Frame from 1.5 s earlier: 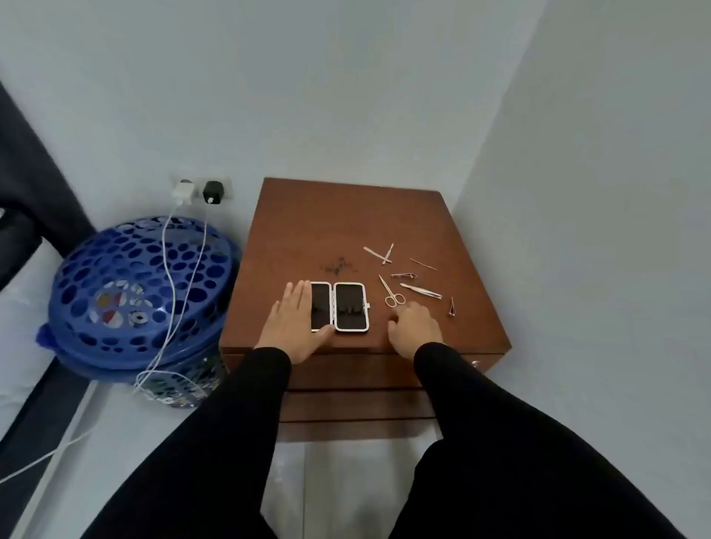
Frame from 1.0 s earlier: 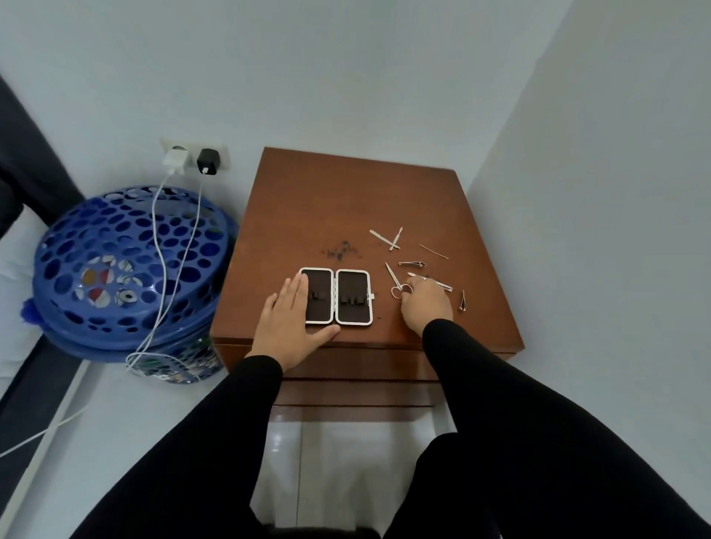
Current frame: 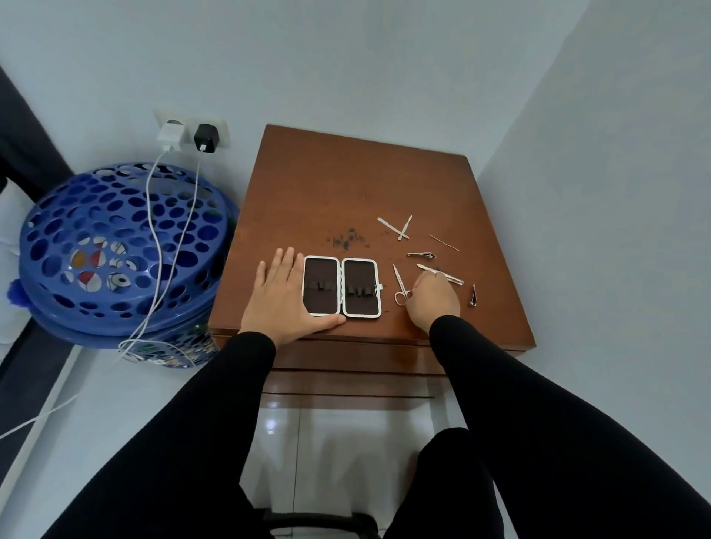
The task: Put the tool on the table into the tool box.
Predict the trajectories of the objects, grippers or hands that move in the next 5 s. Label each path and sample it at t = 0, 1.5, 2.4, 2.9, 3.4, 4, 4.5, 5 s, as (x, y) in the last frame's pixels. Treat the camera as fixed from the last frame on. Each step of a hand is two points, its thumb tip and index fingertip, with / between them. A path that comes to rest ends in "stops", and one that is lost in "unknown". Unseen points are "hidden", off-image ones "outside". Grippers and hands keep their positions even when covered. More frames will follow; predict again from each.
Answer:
small scissors: (402, 289) (360, 303) (358, 295) stops
nail clipper: (473, 296) (473, 296) (473, 296) (442, 284) (408, 271) (358, 261) (349, 267) (350, 281)
right hand: (412, 293)/(419, 285) (375, 304)/(376, 302) (366, 289)/(379, 297) (458, 296)/(466, 287) (414, 276)/(410, 265) (366, 260)/(361, 250) (351, 255)/(360, 252) (347, 264)/(350, 261)

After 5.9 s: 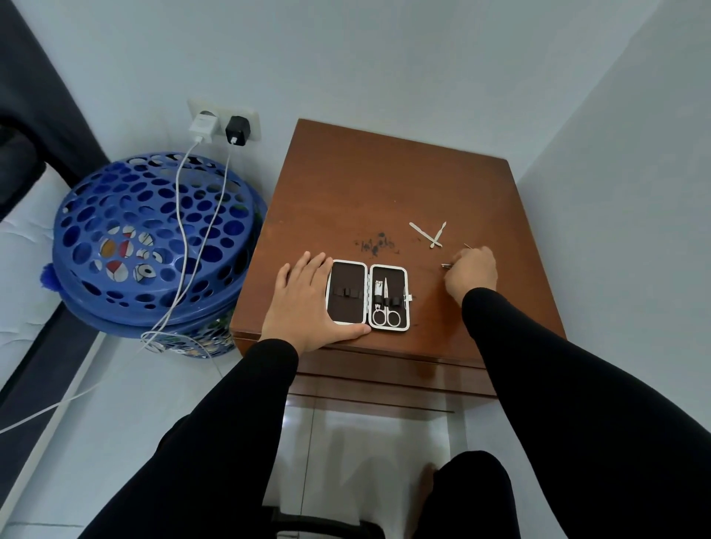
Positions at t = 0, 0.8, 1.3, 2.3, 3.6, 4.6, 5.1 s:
slanted nail clipper: (449, 264) (415, 265) (419, 269) (395, 295) stops
metal tweezers: hidden hidden hidden hidden (423, 229) (362, 237) (351, 258)
right hand: (463, 267)/(460, 260) (417, 263)/(414, 259) (424, 272)/(424, 259) (398, 286)/(391, 281) (423, 245)/(426, 248) (350, 255)/(366, 212) (348, 263)/(351, 232)

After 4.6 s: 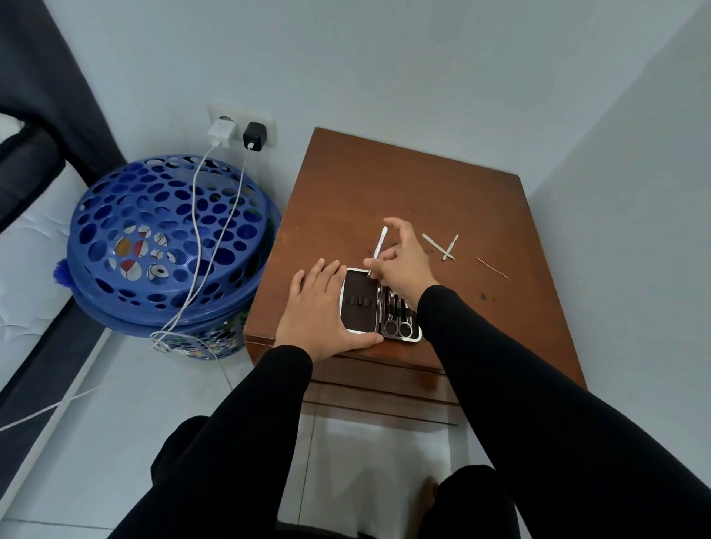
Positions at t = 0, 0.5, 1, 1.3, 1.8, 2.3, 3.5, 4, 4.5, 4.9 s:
metal tweezers: (379, 247) (367, 267) (362, 292) (360, 296) stops
flat nail file: (438, 246) (438, 246) (438, 246) (438, 246) (438, 246) (433, 243) (405, 246) (363, 277) (363, 269) (372, 283)
right hand: (364, 264)/(382, 222) (362, 271)/(366, 241) (359, 278)/(361, 267) (361, 281)/(362, 270) (365, 283)/(370, 269) (428, 260)/(423, 259) (411, 248)/(419, 249) (372, 256)/(372, 254) (372, 249)/(371, 247) (376, 263)/(373, 263)

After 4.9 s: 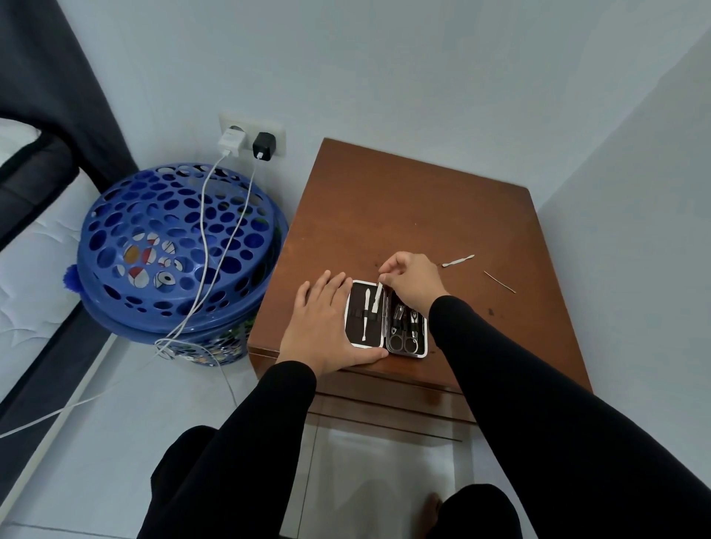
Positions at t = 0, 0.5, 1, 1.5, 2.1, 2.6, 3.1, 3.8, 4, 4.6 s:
flat nail file: (378, 297) (374, 318) stops
small cuticle knife: (458, 261) (458, 261) (462, 259) (452, 266) (448, 277) (438, 271) (438, 275) (374, 266) (366, 279) (358, 312)
right hand: (382, 276)/(379, 275) (377, 292)/(375, 291) (441, 275)/(451, 256) (437, 273)/(434, 279) (431, 281)/(461, 261) (427, 283)/(461, 246) (426, 287)/(443, 257) (376, 260)/(380, 245) (367, 271)/(369, 257) (355, 297)/(362, 288)

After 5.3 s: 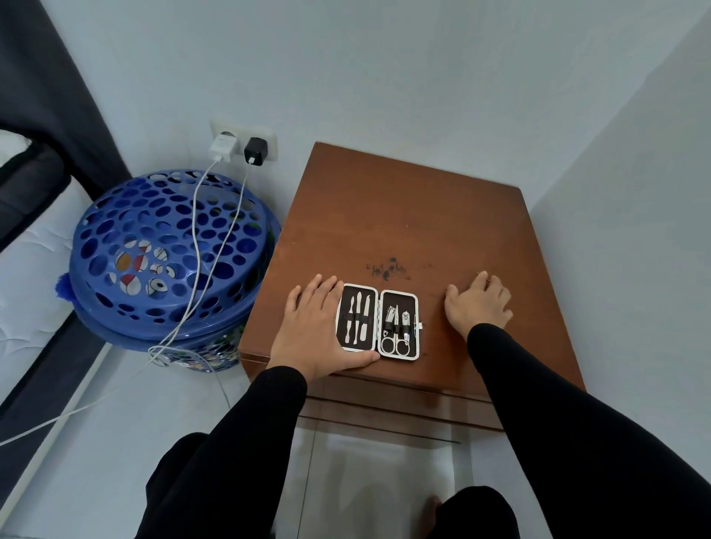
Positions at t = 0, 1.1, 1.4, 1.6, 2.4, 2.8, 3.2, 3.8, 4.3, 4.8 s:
thin metal ear pick: hidden (461, 295) (459, 287) (459, 287) (453, 285) (435, 285) (424, 268) (352, 294) (345, 306) (340, 316)
right hand: (453, 284)/(487, 272) (448, 295)/(449, 294) (444, 291)/(463, 269) (444, 291)/(463, 273) (443, 292)/(456, 274) (453, 292)/(455, 293) (438, 279)/(435, 277) (367, 272)/(359, 283) (353, 287)/(350, 280) (346, 295)/(347, 287)

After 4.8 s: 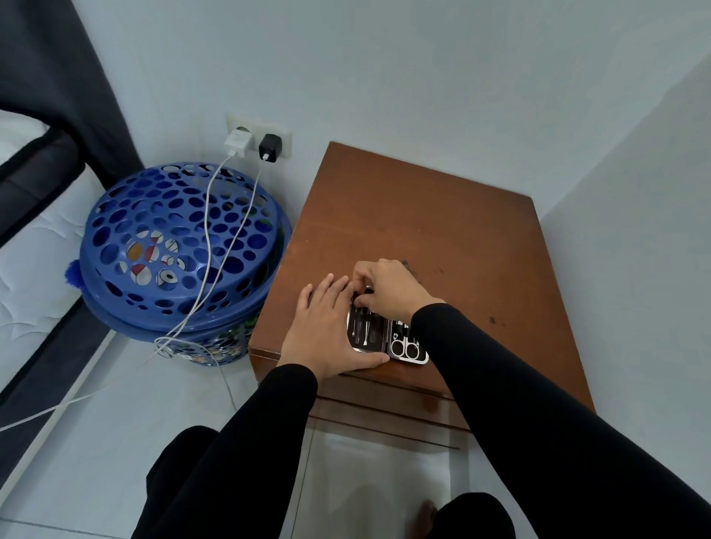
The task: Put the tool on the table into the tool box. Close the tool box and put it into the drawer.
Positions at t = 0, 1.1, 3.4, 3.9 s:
checkered manicure case: (387, 323) (401, 326) (411, 325) (411, 325)
left hand: (389, 351)/(352, 278) (394, 358)/(387, 277) (331, 369)/(306, 413) (289, 371)/(313, 376)
right hand: (357, 296)/(358, 288) (430, 333)/(417, 336) (434, 418)/(418, 409) (436, 402)/(424, 406)

